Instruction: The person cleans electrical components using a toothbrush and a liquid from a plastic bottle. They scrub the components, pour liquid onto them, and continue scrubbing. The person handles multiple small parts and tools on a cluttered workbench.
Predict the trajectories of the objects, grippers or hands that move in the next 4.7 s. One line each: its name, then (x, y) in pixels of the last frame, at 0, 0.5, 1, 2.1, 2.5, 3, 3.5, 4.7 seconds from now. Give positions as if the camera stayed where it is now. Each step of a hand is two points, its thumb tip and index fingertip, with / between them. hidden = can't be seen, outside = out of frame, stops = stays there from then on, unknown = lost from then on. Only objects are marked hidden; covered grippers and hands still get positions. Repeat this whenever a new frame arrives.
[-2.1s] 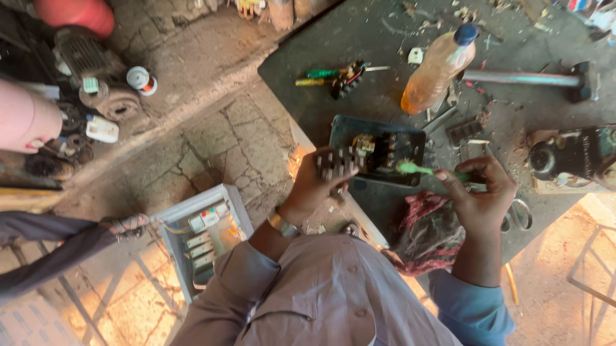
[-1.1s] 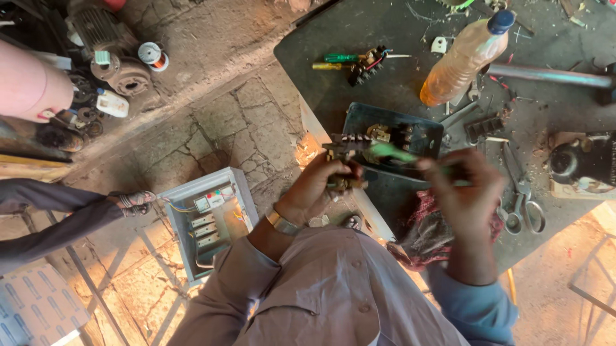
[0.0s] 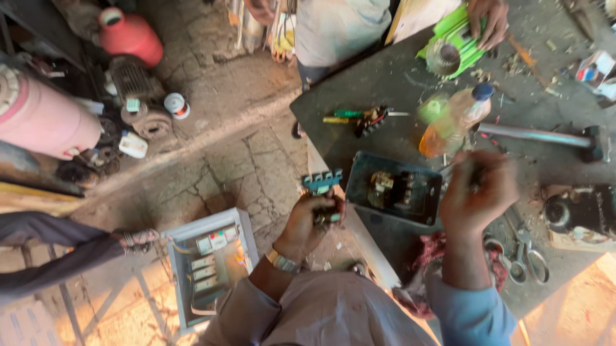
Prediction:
green toothbrush: (452, 139) (368, 196) (356, 198) (391, 222) (360, 219) (305, 244) (301, 246) (289, 255)
black contactor assembly with metal core: (323, 194) (322, 203) (333, 204) (345, 209) (318, 211) (267, 243) (264, 242) (248, 259)
left hand: (328, 198)/(331, 196) (331, 201)/(337, 198) (340, 205)/(343, 204) (328, 226)/(338, 195) (304, 225)/(290, 208) (230, 251)/(247, 242) (242, 249)/(254, 229) (220, 265)/(228, 253)
right hand: (458, 158)/(460, 163) (389, 198)/(389, 196) (381, 201)/(379, 202) (381, 221)/(378, 216) (351, 221)/(351, 213) (303, 248)/(290, 241) (315, 248)/(295, 242) (303, 258)/(281, 252)

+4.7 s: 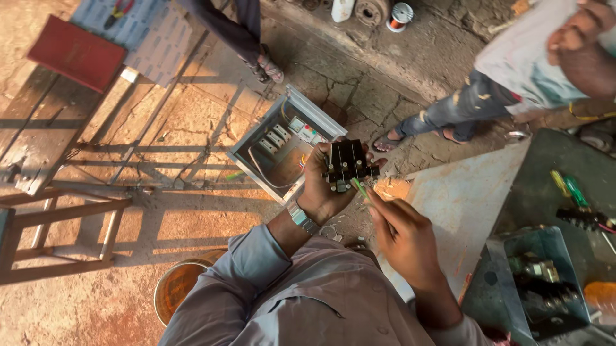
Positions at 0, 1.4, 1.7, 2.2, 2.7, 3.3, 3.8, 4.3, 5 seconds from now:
green toothbrush: (371, 200) (348, 179) (336, 171) (352, 167) (352, 159) (388, 143) (362, 169) (342, 176) (413, 153)
black contactor assembly with metal core: (347, 163) (273, 102) (302, 109) (293, 98) (293, 98) (303, 92) (289, 103) (298, 101) (310, 128)
left hand: (330, 141)/(345, 142) (276, 91)/(297, 98) (292, 103)/(316, 103) (290, 102)/(318, 97) (288, 100)/(311, 95) (293, 100)/(321, 101) (291, 98)/(308, 116) (293, 102)/(317, 107) (310, 103)/(331, 124)
right hand: (373, 214)/(371, 190) (352, 202)/(355, 180) (339, 180)/(334, 160) (351, 174)/(353, 158) (344, 169)/(341, 155) (393, 158)/(395, 135) (372, 185)/(364, 160) (363, 187)/(352, 163) (411, 174)/(423, 149)

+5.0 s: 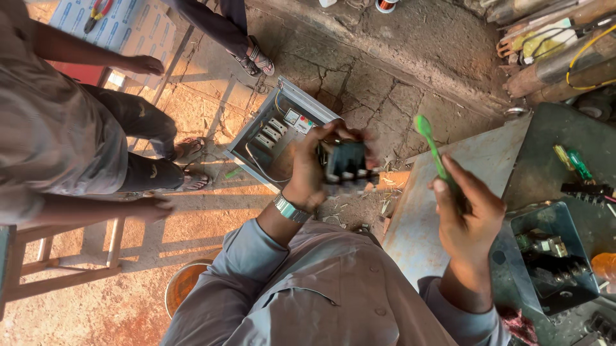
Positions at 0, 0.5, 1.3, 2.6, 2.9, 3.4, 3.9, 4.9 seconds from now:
green toothbrush: (439, 163) (418, 174) (498, 261) outside outside outside (538, 305) outside
black contactor assembly with metal core: (347, 165) (356, 181) (455, 180) outside outside stops
left hand: (330, 121)/(353, 141) (351, 135)/(362, 157) (429, 171)/(439, 166) outside outside outside outside/(614, 345) outside
right hand: (439, 185)/(450, 159) (442, 186)/(428, 168) (492, 274)/(511, 261) outside outside outside (533, 329)/(572, 339) (563, 334)/outside

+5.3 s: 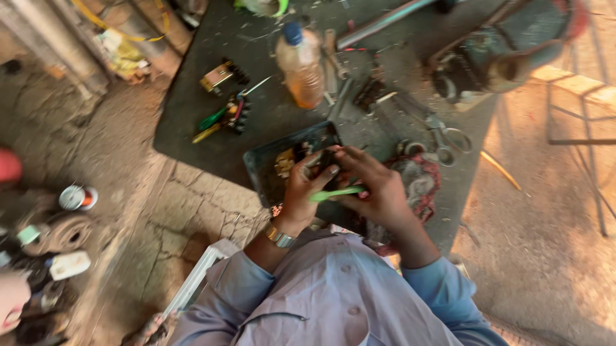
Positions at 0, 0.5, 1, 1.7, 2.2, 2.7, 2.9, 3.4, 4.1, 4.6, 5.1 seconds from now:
green toothbrush: (345, 192) (341, 190) (324, 170) (340, 167) (340, 182) (321, 205) (320, 186) (330, 183) (363, 147) (353, 160) (336, 179)
black notched plastic cover: (334, 171) (329, 178) (310, 176) (309, 180) (299, 175) (303, 166) (307, 162) (311, 166) (335, 166) (310, 164) (308, 163)
left hand: (336, 168)/(339, 151) (316, 161)/(338, 161) (274, 153)/(315, 135) (278, 155)/(328, 144) (260, 147)/(314, 135) (259, 141)/(311, 135) (262, 141)/(318, 132) (274, 142)/(327, 127) (283, 163)/(318, 123) (264, 141)/(310, 122) (259, 142)/(304, 119)
right hand: (336, 200)/(342, 156) (324, 202)/(333, 153) (330, 191)/(334, 160) (353, 188)/(350, 174) (349, 191)/(346, 177) (342, 201)/(334, 183) (338, 203)/(330, 187) (347, 193)/(341, 179) (346, 176)/(344, 181) (356, 179)/(354, 172) (349, 187)/(345, 181)

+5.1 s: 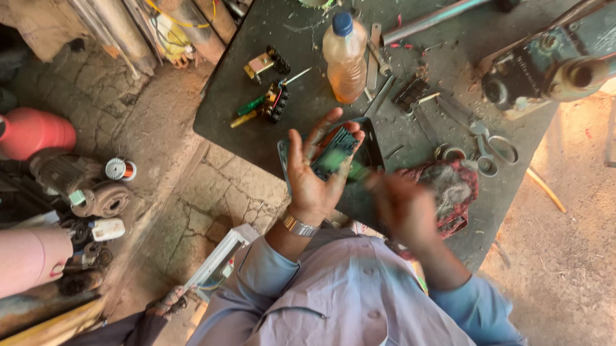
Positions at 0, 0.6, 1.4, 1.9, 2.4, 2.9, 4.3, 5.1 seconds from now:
green toothbrush: (362, 173) (379, 156) (343, 195) (356, 176) (364, 171) (363, 174) (463, 107) (460, 123)
black notched plastic cover: (335, 154) (335, 156) (343, 164) (337, 162) (333, 167) (313, 152) hidden (262, 131)
dusty black ribbed plastic cover: (411, 95) (411, 95) (411, 95) (411, 95) (411, 95) (411, 95) (422, 103) (418, 123)
left hand: (289, 127)/(337, 108) (296, 132)/(341, 121) (299, 140)/(351, 132) (283, 159)/(317, 107) (279, 152)/(317, 111) (260, 136)/(300, 110) (264, 134)/(246, 105) (329, 164)/(322, 128)
right hand: (375, 182)/(371, 176) (384, 176)/(384, 164) (366, 189)/(360, 184) (369, 184)/(368, 181) (374, 186)/(372, 183) (373, 183)/(375, 184) (454, 107)/(437, 101) (447, 120)/(436, 123)

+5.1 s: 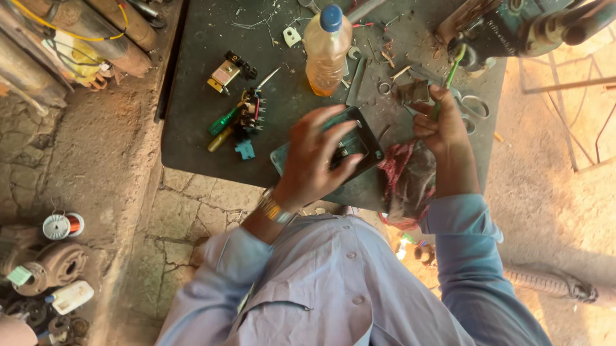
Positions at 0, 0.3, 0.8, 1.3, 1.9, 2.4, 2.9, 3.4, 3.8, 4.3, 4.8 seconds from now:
green toothbrush: (448, 84) (467, 76) (508, 91) (489, 92) (428, 109) (486, 108) (405, 156) (396, 136) (366, 146) (370, 162) (356, 150)
dusty black ribbed plastic cover: (416, 93) (467, 107) (475, 104) (466, 111) (418, 107) (460, 91) (400, 113) (361, 135) (365, 145) (355, 138) (365, 142)
left hand: (357, 157)/(347, 122) (448, 111)/(458, 76) (440, 95)/(441, 90) (423, 115)/(424, 96) (408, 101)/(400, 85) (340, 82)/(409, 63) (379, 101)/(385, 85) (319, 103)/(347, 115) (338, 114)/(359, 93) (297, 117)/(350, 96) (307, 121)/(369, 108)
right hand: (436, 84)/(423, 89) (458, 99)/(448, 94) (476, 110)/(467, 94) (446, 113)/(450, 89) (412, 125)/(412, 106) (447, 113)/(445, 97) (395, 152)/(389, 130) (404, 149)/(390, 129) (382, 166)/(374, 139) (387, 173)/(376, 157) (384, 175)/(368, 155)

